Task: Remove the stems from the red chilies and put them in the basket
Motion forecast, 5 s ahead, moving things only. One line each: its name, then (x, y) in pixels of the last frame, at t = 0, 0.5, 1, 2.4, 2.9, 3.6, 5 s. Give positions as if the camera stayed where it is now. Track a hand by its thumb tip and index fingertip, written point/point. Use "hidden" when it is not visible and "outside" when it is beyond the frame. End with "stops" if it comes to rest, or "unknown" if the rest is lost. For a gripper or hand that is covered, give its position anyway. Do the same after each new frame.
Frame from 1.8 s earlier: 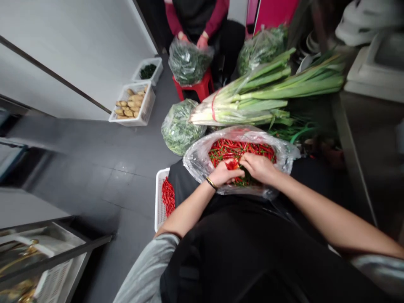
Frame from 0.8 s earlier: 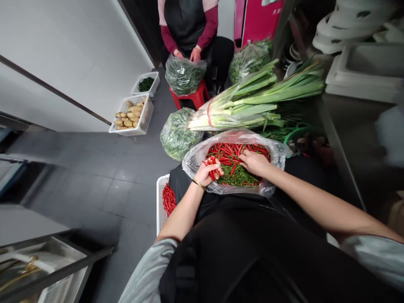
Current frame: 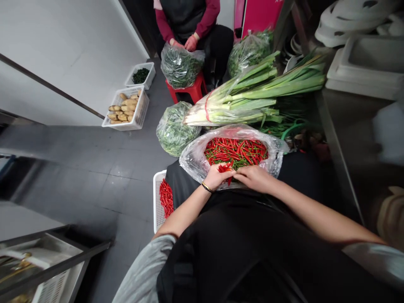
handful of red chilies: (225, 170) (224, 171) (218, 172) (218, 165) (215, 164) (223, 165) (221, 167)
left hand: (237, 172)/(231, 173) (233, 172)/(232, 178) (227, 168)/(227, 172) (230, 167)/(227, 168) (224, 161)/(225, 158) (233, 161)/(232, 161) (229, 163)/(230, 161)
right hand: (233, 174)/(238, 179) (233, 167)/(238, 175) (239, 165)/(243, 164) (236, 170)/(245, 181) (238, 152)/(239, 154) (236, 167)/(237, 170) (240, 164)/(237, 164)

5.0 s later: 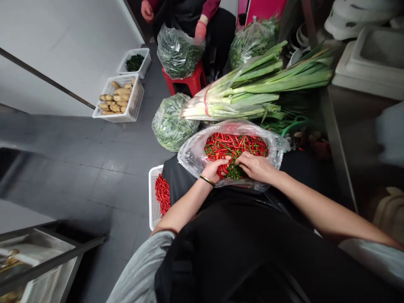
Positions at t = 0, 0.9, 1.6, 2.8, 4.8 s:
handful of red chilies: (221, 164) (220, 162) (216, 165) (220, 163) (162, 187)
left hand: (230, 161)/(231, 158) (230, 163)/(227, 160) (220, 161)/(220, 160) (229, 157)/(228, 156) (161, 180)/(154, 175)
right hand: (241, 162)/(238, 161) (231, 153)/(235, 156) (233, 158)/(238, 156) (233, 165)/(236, 166) (234, 164)/(232, 163)

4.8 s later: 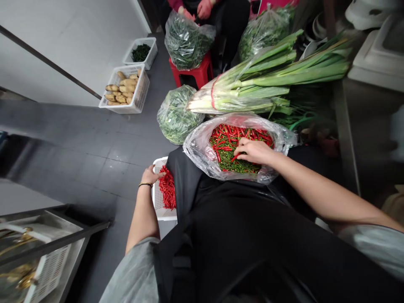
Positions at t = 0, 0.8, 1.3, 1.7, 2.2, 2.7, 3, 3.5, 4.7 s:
handful of red chilies: hidden (231, 158) (221, 151) (226, 155) (229, 150) (229, 162) (228, 156) (220, 159) (236, 157)
left hand: (164, 170)/(157, 165) (232, 150)/(234, 156) (222, 145)/(221, 150) (228, 145)/(226, 155) (242, 155)/(236, 156) (241, 167)/(232, 168) (241, 165)/(238, 164) (217, 150)/(217, 158) (247, 163)/(237, 164)
right hand: (237, 157)/(235, 155) (237, 166)/(240, 173) (227, 140)/(229, 140) (236, 169)/(234, 172) unknown

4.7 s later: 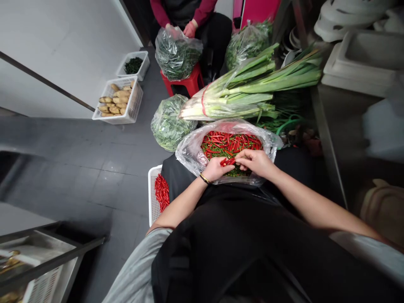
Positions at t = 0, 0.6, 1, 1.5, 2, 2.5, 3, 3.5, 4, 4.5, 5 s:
handful of red chilies: (227, 162) (218, 164) (226, 166) (226, 162) (217, 166) (225, 168) (216, 165) (209, 158) (211, 150) (208, 154) (199, 145)
red chili: hidden hidden hidden hidden hidden hidden hidden hidden (270, 114) (218, 154) hidden
left hand: (237, 168)/(229, 168) (229, 169)/(227, 168) (236, 167)/(233, 170) (239, 165)/(230, 168) (225, 165)/(223, 168) (237, 166)/(231, 170) (223, 165)/(224, 165) (219, 155)/(217, 159) (214, 153)/(215, 153) (217, 147)/(218, 150) (208, 138)/(209, 145)
right hand: (234, 161)/(235, 161) (238, 152)/(245, 155) (242, 150)/(245, 149) (232, 158)/(236, 160) (242, 152)/(248, 153) (232, 154)/(236, 155) (243, 154)/(246, 154) (233, 152)/(235, 154) (272, 115)/(273, 113) (219, 160)/(222, 166) (227, 143)/(232, 155)

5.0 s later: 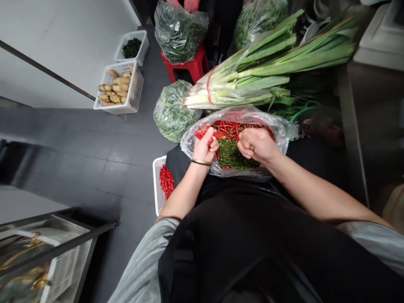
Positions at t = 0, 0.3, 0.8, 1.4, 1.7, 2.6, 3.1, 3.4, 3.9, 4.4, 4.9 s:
handful of red chilies: (206, 136) (204, 136) (217, 144) (221, 146) (221, 143) (219, 143) (227, 149) (222, 151) (223, 152) (220, 150) (221, 149)
left hand: (216, 128)/(216, 135) (215, 133)/(213, 140) (228, 138)/(222, 145) (230, 141)/(229, 146) (233, 140)/(231, 139) (229, 141)/(224, 143) (238, 150)/(233, 151) (236, 152)/(229, 153) (234, 148)/(233, 155) (233, 152)/(230, 151) (232, 147)/(227, 149)
right hand: (238, 132)/(242, 146) (214, 149)/(222, 150) (228, 148)/(230, 151) (241, 150)/(241, 152) (249, 137)/(251, 136) (234, 140)/(241, 144) (232, 142)/(238, 146) (226, 131)/(229, 143) (229, 139)/(234, 145) (220, 134)/(225, 134) (228, 140)/(233, 144)

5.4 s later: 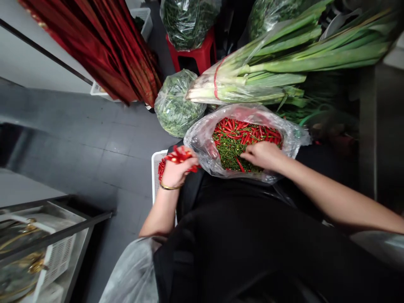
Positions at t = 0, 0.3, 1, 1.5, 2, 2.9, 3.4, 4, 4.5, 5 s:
handful of red chilies: (181, 158) (161, 179) hidden hidden hidden hidden hidden hidden hidden hidden
red chili: hidden hidden hidden hidden hidden hidden (242, 152) (226, 158) (223, 154) (227, 156)
red chili: hidden hidden hidden hidden hidden hidden hidden (248, 136) (293, 106) hidden
left hand: (196, 158)/(192, 156) (165, 177)/(158, 174) (201, 163)/(203, 159) (233, 121)/(226, 120) (236, 142)/(237, 136) (221, 134)/(223, 137) (247, 156)/(246, 157) (229, 151)/(228, 153) (226, 146)/(227, 148) (231, 149)/(231, 152)
right hand: (241, 155)/(247, 156) (245, 163)/(249, 164) (240, 150)/(241, 144) (240, 132)/(252, 118) (241, 150)/(237, 139) (251, 143)/(247, 140) (243, 161)/(239, 162) (251, 138)/(252, 141) (292, 109)/(294, 113) (300, 107)/(298, 107)

